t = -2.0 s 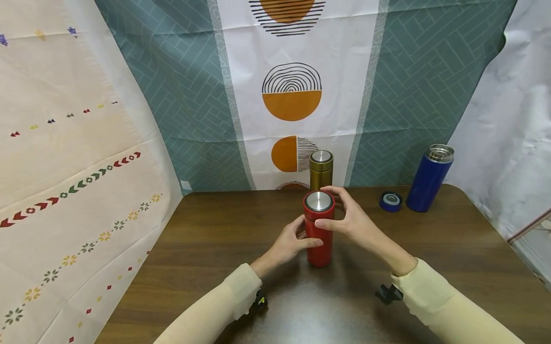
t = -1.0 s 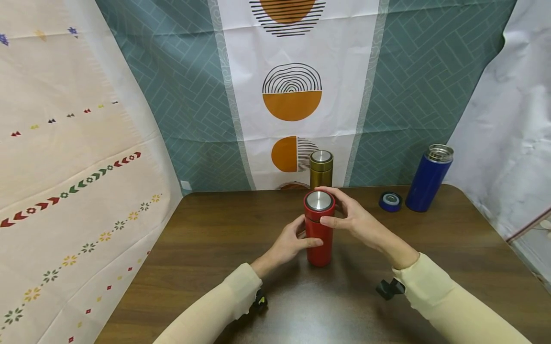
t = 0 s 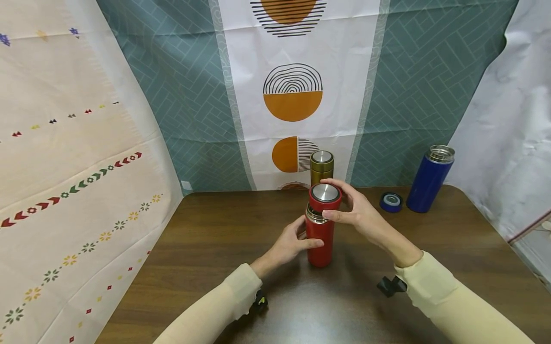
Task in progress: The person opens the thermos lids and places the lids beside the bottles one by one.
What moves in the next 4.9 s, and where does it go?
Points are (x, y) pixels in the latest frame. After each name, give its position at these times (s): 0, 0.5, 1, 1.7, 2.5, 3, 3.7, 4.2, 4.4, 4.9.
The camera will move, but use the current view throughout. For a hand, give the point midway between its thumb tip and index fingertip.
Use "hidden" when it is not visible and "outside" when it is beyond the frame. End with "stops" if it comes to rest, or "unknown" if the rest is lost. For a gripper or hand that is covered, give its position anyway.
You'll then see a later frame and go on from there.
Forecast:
red thermos bottle: (319, 239) (317, 235) (305, 222) (296, 213) (261, 200) (232, 190) (214, 189) stops
red thermos lid: (325, 197) (332, 195) (335, 194) (328, 195) (304, 193) (282, 190) (255, 194) (250, 202) (248, 206) (245, 209)
left hand: (319, 228) (316, 225) (304, 212) (292, 203) (257, 190) (227, 182) (209, 181) (208, 185) stops
right hand: (321, 196) (326, 194) (327, 193) (323, 196) (305, 194) (282, 190) (254, 194) (249, 203) (247, 206) (245, 211)

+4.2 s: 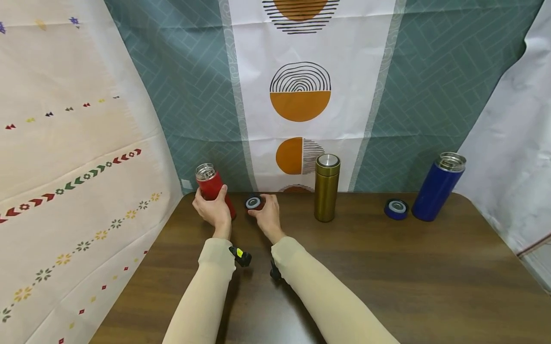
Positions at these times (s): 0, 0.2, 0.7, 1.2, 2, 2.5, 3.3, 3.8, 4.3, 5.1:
left hand: (209, 186) (212, 184) (212, 186) (209, 186) (232, 176) (274, 184) (299, 191) (301, 189) (303, 184) (309, 167)
right hand: (251, 204) (249, 208) (247, 213) (249, 203) (271, 193) (311, 194) (356, 197) (355, 194) (352, 190) (340, 186)

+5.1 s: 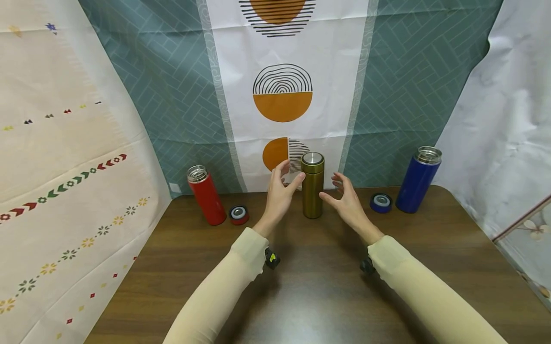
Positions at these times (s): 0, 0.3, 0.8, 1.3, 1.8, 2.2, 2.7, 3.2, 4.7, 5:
gold thermos bottle: (313, 190) (313, 190) (313, 191) (313, 191) (312, 192) (309, 204) (305, 231) (304, 246) stops
gold thermos lid: (313, 161) (313, 161) (313, 161) (312, 160) (312, 161) (310, 170) (305, 197) (302, 214) stops
left hand: (294, 166) (296, 164) (298, 162) (299, 163) (298, 161) (296, 167) (294, 192) (300, 209) stops
right hand: (325, 183) (321, 184) (314, 184) (309, 187) (308, 187) (306, 199) (301, 224) (300, 242) stops

